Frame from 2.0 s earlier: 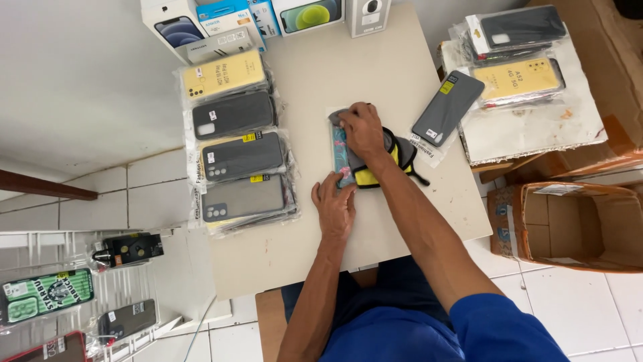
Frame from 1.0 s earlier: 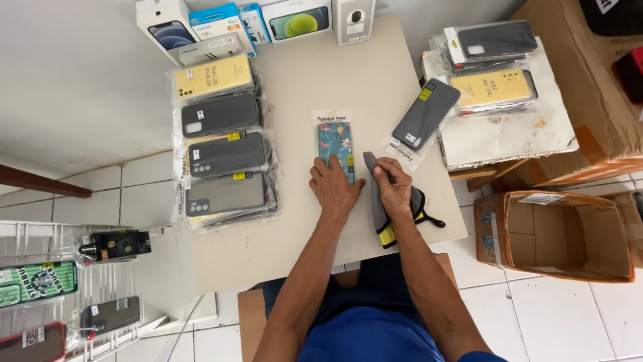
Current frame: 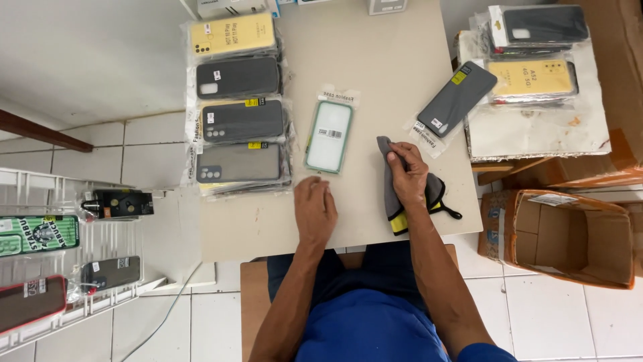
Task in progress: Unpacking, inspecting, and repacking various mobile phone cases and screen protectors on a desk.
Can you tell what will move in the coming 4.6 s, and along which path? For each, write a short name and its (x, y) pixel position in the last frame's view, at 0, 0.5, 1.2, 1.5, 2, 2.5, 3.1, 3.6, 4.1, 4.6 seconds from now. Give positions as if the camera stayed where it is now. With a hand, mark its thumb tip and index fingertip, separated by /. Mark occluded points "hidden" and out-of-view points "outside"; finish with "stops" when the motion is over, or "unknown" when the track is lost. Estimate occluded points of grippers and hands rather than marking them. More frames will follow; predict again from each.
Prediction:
teal floral phone case in plastic sleeve: (330, 135) (329, 126) (314, 122) (311, 117) (313, 112) (322, 120) (326, 118) (333, 109) (326, 124) (341, 127)
grey and yellow cleaning cloth: (410, 193) (404, 193) (372, 142) (365, 126) (360, 115) (394, 151) stops
left hand: (326, 189)/(328, 184) (341, 184)/(338, 164) (335, 179)/(334, 157) (337, 172)/(332, 154) (339, 166)/(334, 151) (343, 170)/(335, 153) (351, 171)/(339, 149) (335, 159)/(333, 143) (330, 137)/(337, 141) (336, 140)/(336, 139)
right hand: (389, 153)/(390, 145) (376, 154)/(375, 147) (317, 119)/(313, 119) (320, 82)/(315, 83) (318, 69)/(317, 65) (359, 128)/(367, 111) (334, 136)/(346, 128) (341, 140)/(342, 129) (357, 149)/(367, 130) (366, 148)/(370, 135)

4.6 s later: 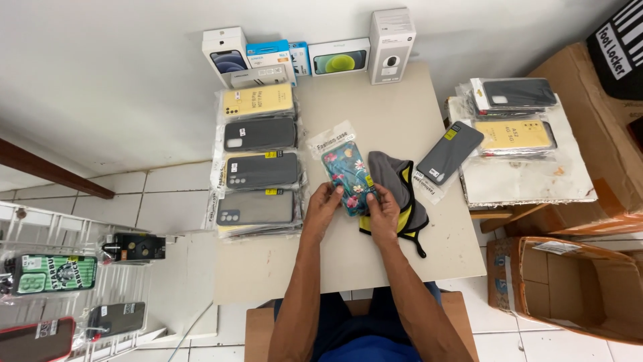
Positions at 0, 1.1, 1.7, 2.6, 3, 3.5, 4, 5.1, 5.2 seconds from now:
teal floral phone case in plastic sleeve: (348, 175) (344, 176) (349, 173) (333, 174) (333, 175) (338, 178) (339, 177) (335, 178) (333, 178)
left hand: (343, 185)/(343, 185) (338, 197)/(332, 184) (344, 196)/(332, 193) (337, 196)/(333, 189) (336, 197)/(332, 190) (335, 198)/(330, 189) (330, 200)/(328, 188) (322, 203)/(320, 191) (321, 203)/(318, 191)
right hand: (370, 194)/(374, 182) (366, 197)/(367, 188) (367, 196)/(370, 187) (361, 198)/(363, 184) (353, 202)/(356, 193) (350, 203)/(356, 186) (355, 199)/(357, 186) (350, 197)/(353, 187) (349, 198)/(350, 188)

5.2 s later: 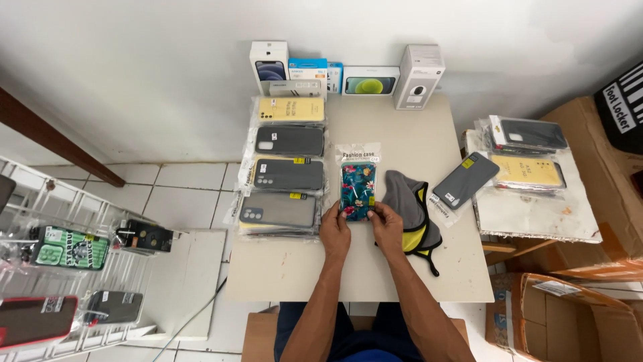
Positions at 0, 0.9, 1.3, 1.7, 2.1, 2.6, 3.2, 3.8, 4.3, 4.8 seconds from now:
teal floral phone case in plastic sleeve: (358, 188) (364, 95) (369, 80) (374, 68) (376, 68) (376, 69) (380, 68) (379, 75) stops
black phone case: (466, 181) (466, 181) (466, 181) (466, 181) (466, 181) (466, 181) (466, 181) (466, 181) (467, 177) (460, 158)
clear plastic Fashion Case sleeve: (460, 188) (460, 188) (460, 188) (460, 188) (460, 188) (460, 188) (460, 188) (460, 188) (462, 184) (457, 164)
left hand: (341, 212)/(340, 200) (349, 125)/(345, 115) (352, 108)/(352, 100) (360, 104)/(358, 92) (362, 111)/(359, 94) (361, 112)/(363, 100) (364, 113)/(367, 103) (363, 158)/(364, 149) (446, 177)/(444, 163) (451, 165)/(442, 150)
right hand: (368, 210)/(370, 201) (373, 126)/(375, 120) (379, 111)/(382, 103) (372, 115)/(380, 99) (370, 118)/(378, 98) (369, 120)/(376, 102) (372, 119)/(375, 104) (372, 154)/(370, 143) (461, 202)/(479, 198) (450, 187)/(469, 176)

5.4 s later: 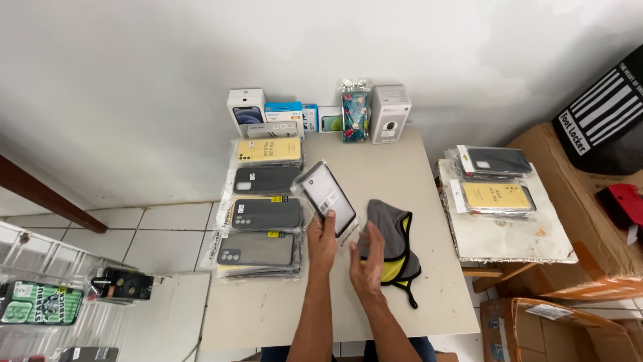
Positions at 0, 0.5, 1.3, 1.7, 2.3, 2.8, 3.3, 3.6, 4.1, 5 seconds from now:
grey and yellow cleaning cloth: (392, 241) (417, 232) (422, 222) stops
black phone case: (328, 199) (336, 225) (378, 251) (377, 229) (354, 219) (354, 222) (354, 222) (354, 220) stops
clear plastic Fashion Case sleeve: (331, 204) (338, 231) (370, 254) (371, 224) (351, 211) (352, 214) (352, 215) (354, 213) (352, 212) (349, 210)
white rectangular foam insert: (328, 199) (336, 225) (379, 251) (377, 229) (354, 219) (354, 221) (354, 221) (354, 220) stops
left hand: (329, 215)/(338, 215) (338, 234)/(341, 244) (331, 227)/(356, 235) (327, 225)/(345, 217) (348, 220)/(345, 210) (350, 231)/(331, 211) (351, 233)/(336, 212) (346, 230)/(341, 217) (348, 236)/(342, 215) (352, 248)/(351, 222)
right hand: (355, 243)/(370, 224) (368, 247)/(369, 235) (400, 235)/(402, 226) (400, 240)/(409, 236) (374, 241)/(377, 231) (374, 242)/(375, 233) (373, 244)/(371, 242) (367, 250)/(364, 251) (357, 252)/(356, 252) (365, 249)/(362, 242)

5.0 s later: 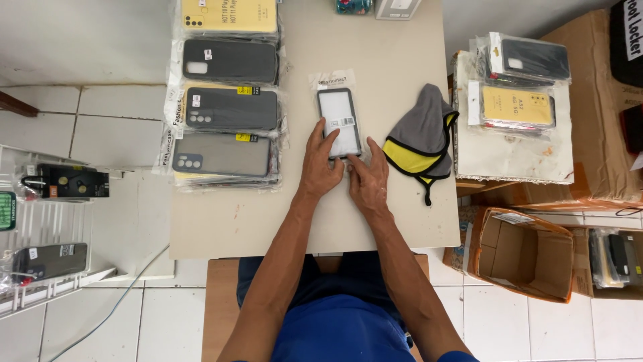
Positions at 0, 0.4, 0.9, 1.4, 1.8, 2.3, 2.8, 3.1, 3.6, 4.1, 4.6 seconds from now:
grey and yellow cleaning cloth: (421, 137) (421, 137) (421, 137) (421, 137) (421, 137) (421, 137) (421, 137) (421, 137) (427, 134) (387, 143) (394, 168)
black phone case: (340, 123) (340, 120) (340, 121) (344, 135) (353, 159) (380, 205) (372, 159) (364, 146) (353, 143) (350, 148) (353, 142)
clear plastic Fashion Case sleeve: (338, 115) (339, 112) (340, 114) (337, 125) (340, 135) (341, 138) (349, 124) stops
white rectangular foam insert: (340, 123) (340, 120) (340, 121) (344, 135) (353, 159) (380, 204) hidden hidden hidden hidden hidden
left hand: (336, 161)/(338, 130) (340, 157)/(343, 148) (342, 154)/(344, 151) (349, 146)/(335, 127) (351, 147)/(334, 127) (343, 146)/(335, 130) (321, 139)/(327, 127) (313, 140)/(324, 126) (350, 157)/(344, 140) (357, 184)/(346, 142) (360, 179)/(345, 146)
right hand: (351, 164)/(349, 155) (350, 164)/(347, 154) (351, 165)/(346, 153) (355, 171)/(349, 170) (362, 194)/(359, 195) (410, 227)/(407, 229) (422, 156)/(417, 153) (392, 105)/(386, 108) (402, 123)/(417, 114) (347, 145)/(356, 134) (350, 154)/(348, 139)

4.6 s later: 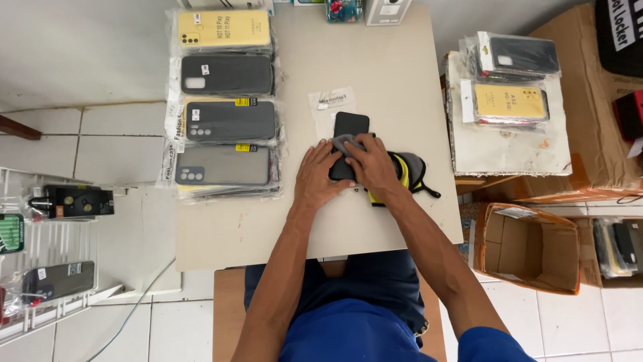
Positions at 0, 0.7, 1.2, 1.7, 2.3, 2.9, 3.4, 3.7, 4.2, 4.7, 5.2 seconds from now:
grey and yellow cleaning cloth: (390, 169) (388, 152) (395, 189) (422, 190) stops
black phone case: (349, 146) (348, 148) (350, 148) (351, 145) (366, 144) (343, 167) (330, 158) (320, 160) (318, 158) (313, 158) (323, 161)
white rectangular foam insert: hidden hidden hidden hidden hidden (342, 165) (331, 158) (333, 156) (378, 151) (328, 156) (323, 161)
left hand: (357, 182)/(341, 151) (356, 185)/(328, 136) (353, 186)/(329, 136) (359, 184)/(334, 136) (358, 183)/(335, 139) (315, 156)/(320, 141) (328, 157)/(310, 134) (312, 149)/(314, 143) (314, 149)/(310, 146) (301, 146)/(312, 154) (305, 147)/(315, 158)
right hand: (346, 157)/(343, 143) (346, 140)/(341, 129) (346, 180)/(341, 176) (357, 135)/(364, 110) (391, 133)/(393, 124) (355, 192)/(352, 197) (335, 203)/(346, 176) (342, 170)/(348, 161) (378, 167)/(386, 160) (334, 172)/(346, 158) (328, 174)/(336, 162)

